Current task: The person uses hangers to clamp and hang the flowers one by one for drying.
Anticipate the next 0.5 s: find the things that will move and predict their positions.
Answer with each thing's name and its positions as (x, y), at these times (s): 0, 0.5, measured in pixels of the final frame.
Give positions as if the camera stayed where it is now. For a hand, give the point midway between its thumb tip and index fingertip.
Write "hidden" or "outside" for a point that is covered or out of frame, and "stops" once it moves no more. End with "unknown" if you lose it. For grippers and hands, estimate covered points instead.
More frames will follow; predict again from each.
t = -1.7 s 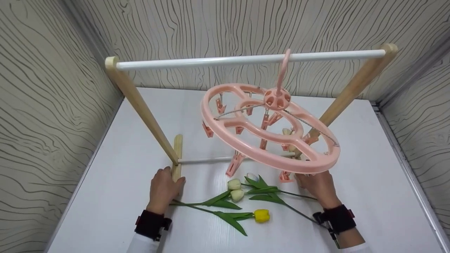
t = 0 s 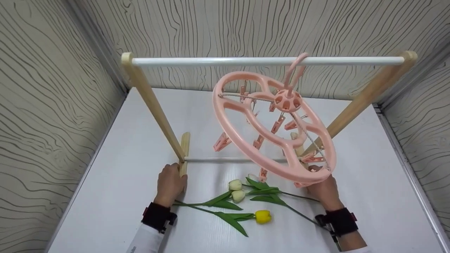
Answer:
wooden rack with white rail: (269, 61) (280, 60)
pink round clip hanger: (275, 126) (284, 126)

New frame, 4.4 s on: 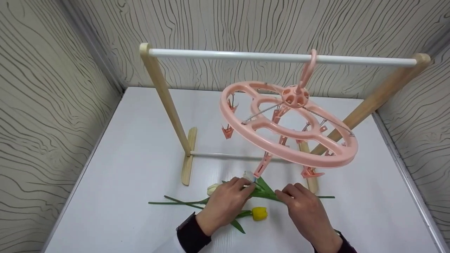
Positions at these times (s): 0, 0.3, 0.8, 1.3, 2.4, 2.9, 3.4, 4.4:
white tulip: (268, 195) (266, 195) (262, 195) (232, 192) (226, 185) (234, 181) (245, 177) (257, 176)
left hand: (258, 197) (257, 200) (251, 200) (230, 197) (234, 192) (242, 187) (253, 184) (266, 186)
right hand: (284, 202) (282, 203) (277, 201) (272, 220) (285, 172) (284, 168) (282, 167) (274, 169)

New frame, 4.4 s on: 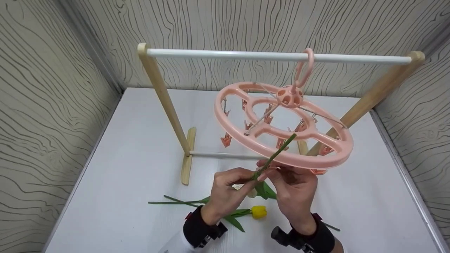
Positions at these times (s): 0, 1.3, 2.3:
white tulip: (256, 175) (240, 167) (223, 153)
left hand: (265, 185) (251, 176) (233, 163)
right hand: (272, 167) (264, 199) (284, 208)

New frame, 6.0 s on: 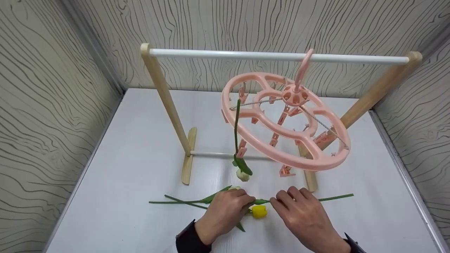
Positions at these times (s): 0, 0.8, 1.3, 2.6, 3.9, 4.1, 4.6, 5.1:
pale blue tulip: (267, 202) (255, 195) (253, 193) (256, 188) (261, 183) (260, 183) (258, 182) (251, 179)
left hand: (259, 209) (254, 204) (258, 203) (261, 198) (266, 193) (267, 193) (266, 192) (259, 189)
right hand: (281, 207) (292, 204) (310, 174) (293, 173) (276, 176) (274, 177) (271, 176) (269, 179)

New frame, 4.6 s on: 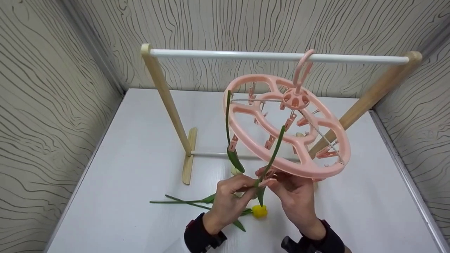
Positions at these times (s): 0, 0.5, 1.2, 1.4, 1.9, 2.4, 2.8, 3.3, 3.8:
pink round clip hanger: (287, 124) (283, 120) stops
pale blue tulip: (259, 181) (251, 179) (240, 172) (236, 170) (232, 168) (229, 164) (226, 161) stops
yellow tulip: (217, 211) (217, 211) (217, 211) (217, 211) (217, 211) (215, 209) (215, 210) (220, 209) (230, 213)
left hand: (267, 192) (259, 189) (248, 183) (245, 181) (241, 178) (236, 174) (233, 172) stops
right hand: (271, 176) (269, 179) (259, 199) (250, 210) (243, 218) (240, 220) (243, 221) (247, 223) (256, 220)

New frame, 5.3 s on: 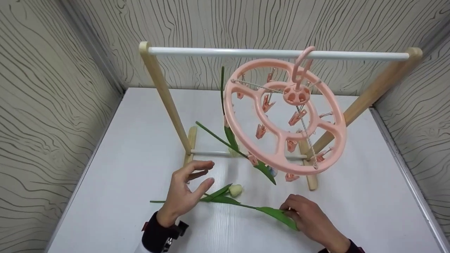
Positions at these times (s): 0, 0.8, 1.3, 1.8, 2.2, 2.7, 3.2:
yellow tulip: hidden (260, 203) (255, 199) (252, 200) stops

